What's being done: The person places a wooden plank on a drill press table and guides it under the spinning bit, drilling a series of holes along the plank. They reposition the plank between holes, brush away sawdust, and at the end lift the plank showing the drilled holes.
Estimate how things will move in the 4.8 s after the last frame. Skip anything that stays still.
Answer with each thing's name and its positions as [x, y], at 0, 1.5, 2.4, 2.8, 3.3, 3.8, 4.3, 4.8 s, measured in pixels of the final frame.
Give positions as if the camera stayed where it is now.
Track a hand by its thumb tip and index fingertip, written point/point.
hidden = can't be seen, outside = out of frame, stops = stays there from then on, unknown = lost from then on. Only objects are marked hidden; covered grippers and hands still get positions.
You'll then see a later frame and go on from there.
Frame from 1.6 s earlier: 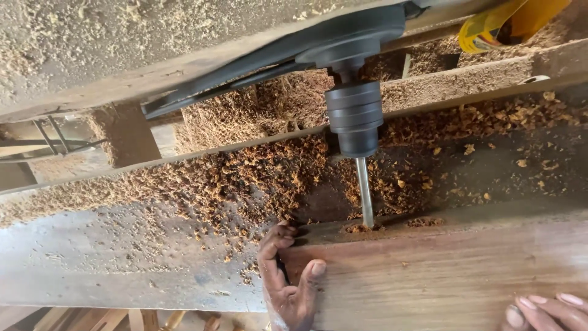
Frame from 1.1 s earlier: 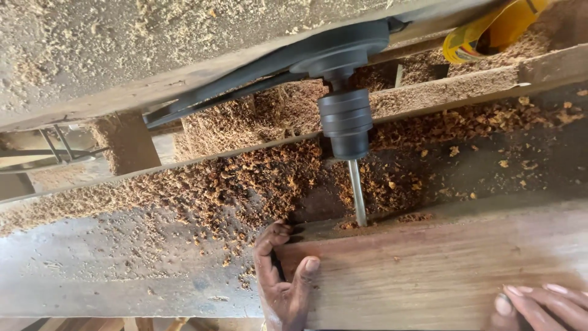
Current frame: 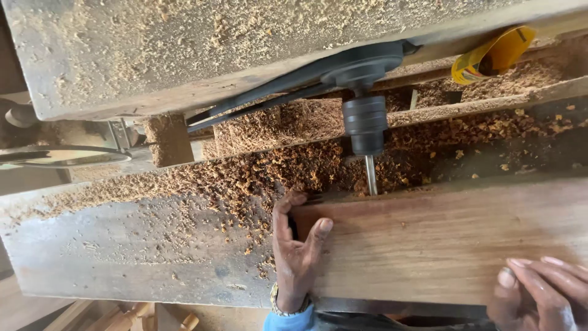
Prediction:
wooden plank: [446, 244] [486, 229] [439, 259] [424, 243] [419, 243] [423, 232] [446, 226] [490, 223]
left hand: [329, 218]/[302, 194] [330, 201]/[307, 174] [328, 249]/[309, 233] [326, 241]/[306, 224] [327, 233]/[306, 217] [331, 218]/[310, 199] [334, 200]/[312, 179] [337, 195]/[315, 169]
right hand: [507, 272]/[517, 268] [510, 250]/[515, 245] [504, 294]/[513, 292] unknown

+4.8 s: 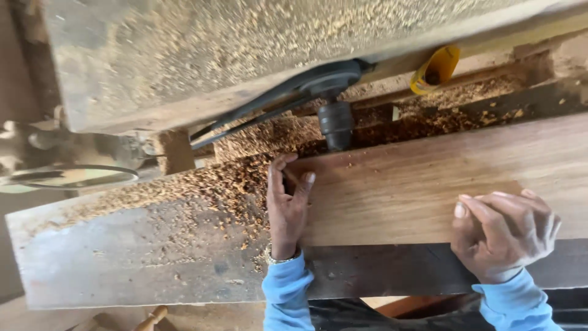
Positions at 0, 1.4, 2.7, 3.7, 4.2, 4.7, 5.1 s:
wooden plank: [436, 187] [441, 199] [507, 207] [387, 207] [387, 218] [400, 232] [404, 226]
left hand: [311, 175]/[293, 156] [323, 179]/[306, 162] [322, 182]/[304, 162] [307, 214]/[291, 201] [308, 227]/[289, 215] [308, 229]/[291, 217] [312, 227]/[294, 210]
right hand: [462, 207]/[466, 203] [492, 208]/[489, 210] [484, 229]/[490, 226] unknown

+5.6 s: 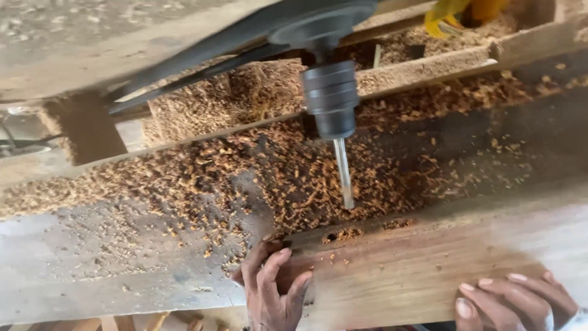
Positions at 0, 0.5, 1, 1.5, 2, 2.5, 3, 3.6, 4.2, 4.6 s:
wooden plank: [436, 262] [422, 254] [430, 243] [431, 241] [419, 243] [404, 245] [419, 248] [454, 240] [462, 234] [471, 233]
left hand: [312, 275]/[281, 251] [298, 264]/[273, 242] [299, 259]/[273, 237] [296, 261]/[273, 242] [287, 258]/[264, 238] [279, 307]/[271, 283] [269, 290]/[273, 275] [270, 275]/[272, 261] [272, 268]/[273, 255] [271, 264]/[272, 252]
right hand: [467, 294]/[474, 297] [459, 286]/[468, 290] [505, 271]/[514, 275] [454, 254]/[458, 258] [443, 281]/[449, 284] [446, 272]/[453, 275] [456, 262]/[461, 265] [466, 250]/[471, 255] [473, 247]/[479, 249] [480, 247]/[482, 251]

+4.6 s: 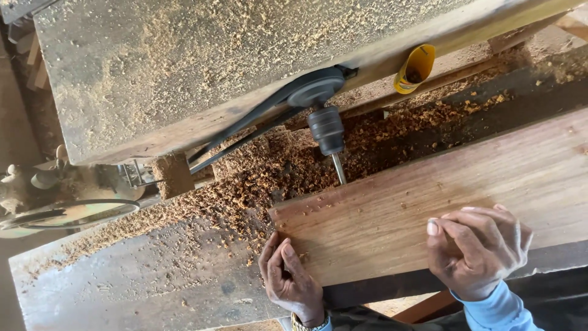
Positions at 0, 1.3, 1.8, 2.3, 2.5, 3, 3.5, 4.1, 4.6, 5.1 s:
wooden plank: [427, 210] [430, 204] [429, 194] [445, 195] [437, 207] [414, 225] [398, 227] [394, 226] [392, 225] [388, 225]
left hand: [285, 247]/[286, 241] [284, 238]/[283, 232] [285, 228]/[277, 217] [294, 197]/[294, 189] [295, 210]/[294, 204] [301, 236]/[298, 229] [300, 242]/[298, 235] [295, 246]/[299, 232] [294, 237]/[297, 228] [290, 233]/[293, 222]
right hand: [436, 220]/[441, 226] [440, 210]/[444, 219] [436, 209]/[442, 216] [430, 209]/[435, 206] [434, 228]/[441, 222] [432, 242]/[438, 242] [439, 259]/[442, 255] [440, 250]/[442, 248] [435, 249]/[440, 246] [444, 251]/[446, 247]

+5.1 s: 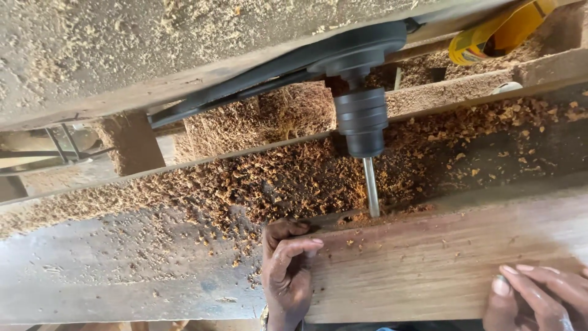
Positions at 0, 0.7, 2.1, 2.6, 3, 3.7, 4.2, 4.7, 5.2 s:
wooden plank: [444, 257] [451, 247] [526, 249] [519, 261] [503, 263] [454, 263] [441, 268] [432, 272] [432, 273]
left hand: [310, 252]/[318, 244] [306, 244]/[319, 230] [319, 210]/[322, 202] [329, 232]/[321, 210] [331, 250]/[318, 228] [328, 271]/[321, 256] [347, 313]/[327, 287] [311, 327]/[279, 298] [307, 311]/[282, 299]
right hand: [505, 290]/[509, 286] [514, 273]/[521, 271] [539, 257]/[537, 251] [516, 269]/[518, 266] [498, 270]/[502, 269] [472, 288]/[480, 292] unknown

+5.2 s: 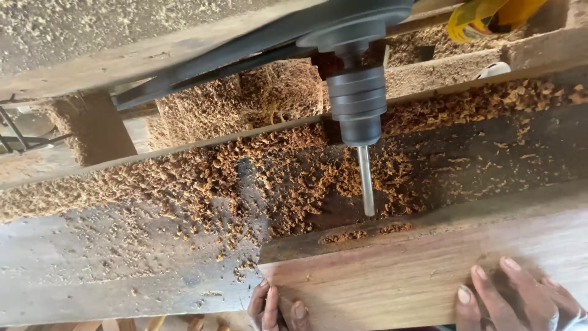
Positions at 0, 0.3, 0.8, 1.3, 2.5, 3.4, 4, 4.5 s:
wooden plank: [427, 262] [424, 262] [418, 259] [424, 257] [436, 250] [444, 244] [451, 241] [453, 242]
left hand: [296, 302]/[270, 291] [295, 296]/[268, 284] [293, 292]/[265, 282] [292, 293]/[274, 284] [287, 279]/[280, 274] [285, 274]/[278, 269] [283, 271]/[276, 265] [285, 268]/[276, 261]
right hand: [470, 288]/[478, 277] [468, 290]/[476, 277] [470, 284]/[473, 276] [471, 279]/[482, 265] [473, 271]/[484, 256] [482, 261]/[493, 247] [482, 256]/[495, 239] [489, 253]/[498, 238]

